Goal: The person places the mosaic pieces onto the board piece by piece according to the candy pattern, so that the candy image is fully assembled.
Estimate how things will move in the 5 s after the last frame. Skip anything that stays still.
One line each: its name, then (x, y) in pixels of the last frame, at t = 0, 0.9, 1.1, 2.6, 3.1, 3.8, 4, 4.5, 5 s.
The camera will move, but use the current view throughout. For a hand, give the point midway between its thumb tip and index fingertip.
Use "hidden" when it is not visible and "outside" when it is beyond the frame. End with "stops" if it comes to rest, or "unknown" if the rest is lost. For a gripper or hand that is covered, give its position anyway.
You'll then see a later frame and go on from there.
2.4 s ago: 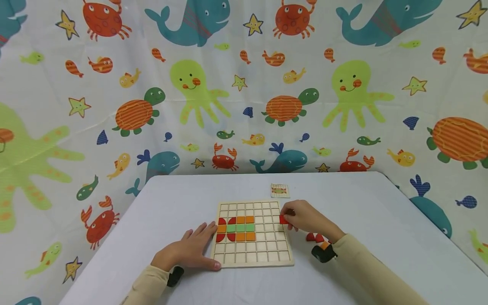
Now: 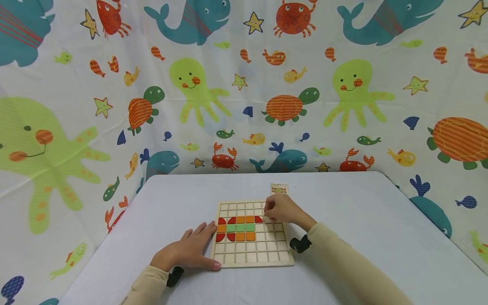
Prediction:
green square tile: hidden (327, 233) (326, 231) (286, 211) (270, 216) (261, 225) stops
right hand: (262, 216) (315, 226) (322, 231) (283, 208) (267, 213) (258, 223) stops

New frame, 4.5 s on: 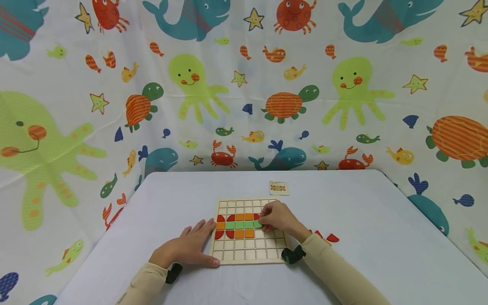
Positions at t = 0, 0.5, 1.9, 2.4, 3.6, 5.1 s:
red quarter-circle tile: hidden hidden (309, 235) (307, 233) (269, 223) (258, 229)
right hand: (254, 222) (255, 222) (304, 237) (302, 238) (263, 222) (255, 227)

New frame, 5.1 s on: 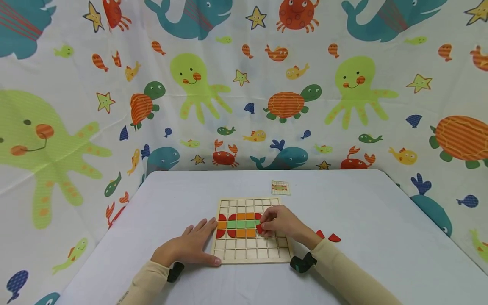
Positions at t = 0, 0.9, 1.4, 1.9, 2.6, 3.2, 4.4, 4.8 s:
red quarter-circle tile: (320, 234) (320, 234) (320, 234) (320, 234) hidden hidden (321, 230) (318, 223)
right hand: (257, 226) (257, 230) (257, 231) (257, 231) (274, 224) (256, 237) (315, 233) (311, 224)

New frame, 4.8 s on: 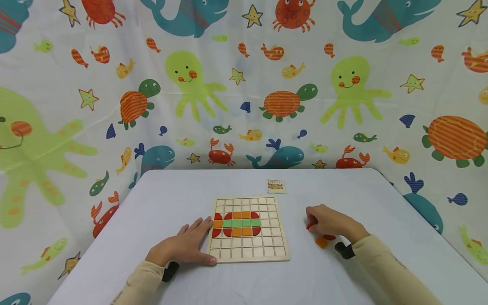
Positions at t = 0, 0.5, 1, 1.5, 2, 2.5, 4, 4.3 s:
red quarter-circle tile: (310, 225) (297, 194) (276, 192) (262, 202) (262, 212) stops
right hand: (305, 227) (294, 192) (274, 190) (260, 200) (258, 210) (259, 213) (305, 238) (315, 245)

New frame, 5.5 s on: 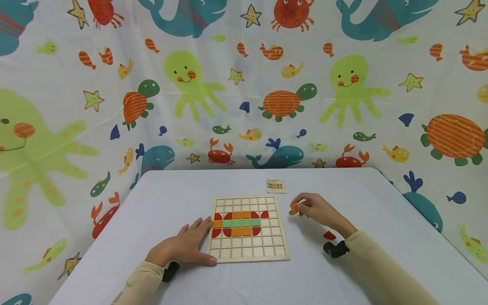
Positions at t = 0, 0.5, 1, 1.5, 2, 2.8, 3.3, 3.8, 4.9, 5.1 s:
orange square tile: (294, 207) (279, 209) (269, 215) (266, 220) stops
red quarter-circle tile: (329, 236) (329, 236) (329, 236) (329, 236) (329, 236) (329, 236) (329, 236) (329, 236) (327, 231) (326, 225)
right hand: (289, 207) (275, 208) (266, 213) (264, 218) (262, 220) (262, 221) (267, 217) (303, 216) (326, 235) (323, 229)

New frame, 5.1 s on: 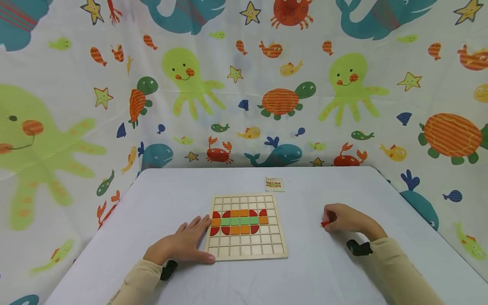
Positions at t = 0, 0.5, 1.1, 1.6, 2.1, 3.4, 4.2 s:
red quarter-circle tile: (325, 224) (308, 210) (286, 217) (270, 221) (266, 228) stops
right hand: (322, 227) (304, 210) (281, 214) (265, 220) (261, 227) (262, 233) (262, 230)

